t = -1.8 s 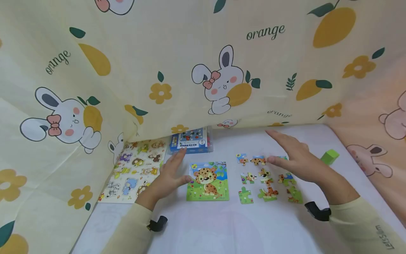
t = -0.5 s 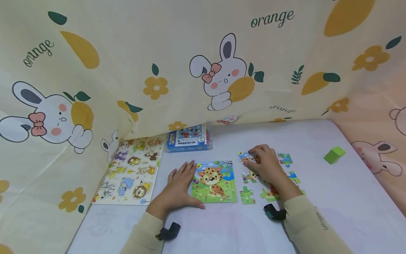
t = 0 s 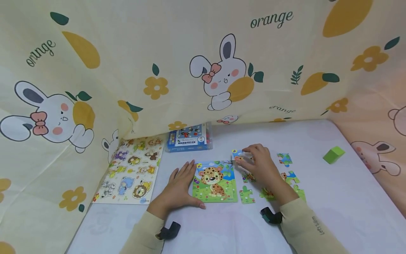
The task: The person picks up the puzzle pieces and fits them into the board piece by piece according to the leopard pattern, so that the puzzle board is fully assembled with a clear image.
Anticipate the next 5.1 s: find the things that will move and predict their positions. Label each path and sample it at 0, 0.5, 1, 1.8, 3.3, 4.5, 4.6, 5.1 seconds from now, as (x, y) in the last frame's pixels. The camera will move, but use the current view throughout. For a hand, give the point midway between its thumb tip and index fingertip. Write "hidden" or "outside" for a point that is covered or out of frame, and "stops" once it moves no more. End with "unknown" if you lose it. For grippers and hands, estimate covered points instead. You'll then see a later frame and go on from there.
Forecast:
blue corner puzzle piece with yellow badge and leopard ear: (239, 156) (219, 173) (210, 172) (201, 169) stops
puzzle piece with leopard forehead and sky: (260, 158) (260, 158) (260, 158) (260, 158) (260, 158) (261, 157) (262, 155) (249, 161)
right hand: (243, 157) (223, 173) (220, 182) (202, 180) (278, 137) (272, 158) (272, 156) (261, 157)

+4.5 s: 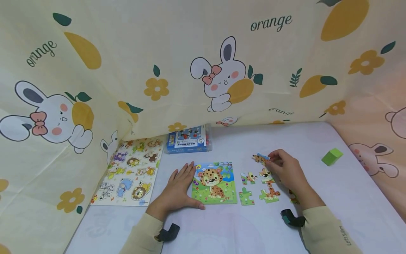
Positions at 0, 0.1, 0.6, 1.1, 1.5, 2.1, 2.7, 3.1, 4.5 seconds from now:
puzzle piece with leopard forehead and sky: (261, 159) (261, 157) (249, 162) (230, 175) (218, 175) (211, 173) (208, 172) (211, 168) (212, 169)
right hand: (271, 159) (272, 157) (260, 159) (240, 168) (228, 170) (220, 169) (216, 173) (212, 178) (294, 145)

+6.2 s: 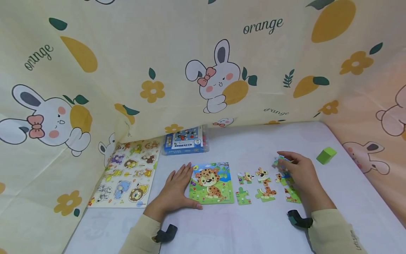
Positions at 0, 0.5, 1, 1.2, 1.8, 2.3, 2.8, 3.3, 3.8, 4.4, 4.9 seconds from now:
blue and green corner puzzle piece: (280, 163) (269, 167) (246, 170) (237, 173) (224, 172) (221, 170) stops
right hand: (282, 155) (273, 157) (252, 164) (244, 167) (231, 167) (228, 165) (228, 163) (238, 159) (261, 156) (254, 170) (254, 177)

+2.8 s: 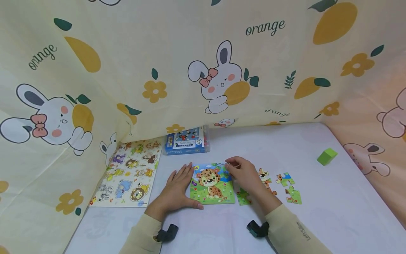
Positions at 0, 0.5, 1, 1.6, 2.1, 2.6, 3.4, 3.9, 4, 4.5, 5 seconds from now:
green puzzle piece with purple flower and leopard cheek: (245, 179) (245, 179) (245, 179) (245, 179) (247, 178) (248, 177) (246, 173) (236, 177) (233, 177) (222, 186) (209, 185)
right hand: (229, 163) (239, 159) (262, 156) (255, 170) (255, 177) (253, 178) (254, 171) (246, 175) (243, 177) (230, 185) (218, 187)

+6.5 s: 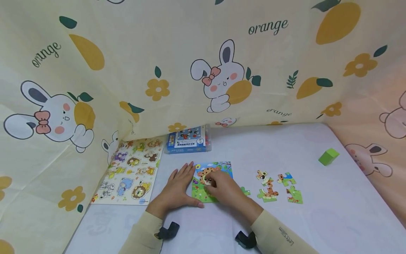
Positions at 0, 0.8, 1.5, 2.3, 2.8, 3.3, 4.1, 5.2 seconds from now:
puzzle piece with leopard face: (263, 177) (263, 177) (263, 177) (263, 177) (268, 173) (265, 170) (243, 178) (213, 178)
right hand: (208, 183) (224, 183) (282, 157) (271, 172) (271, 173) (270, 169) (247, 178) (219, 177)

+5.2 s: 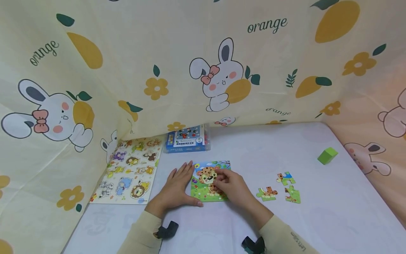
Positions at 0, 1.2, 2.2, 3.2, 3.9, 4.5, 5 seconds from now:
blue and green puzzle piece with orange spotted patch: (286, 179) (286, 179) (286, 179) (286, 177) (280, 172) (263, 177) (248, 182)
right hand: (218, 176) (243, 166) (303, 155) (285, 176) (285, 168) (270, 174) (254, 180)

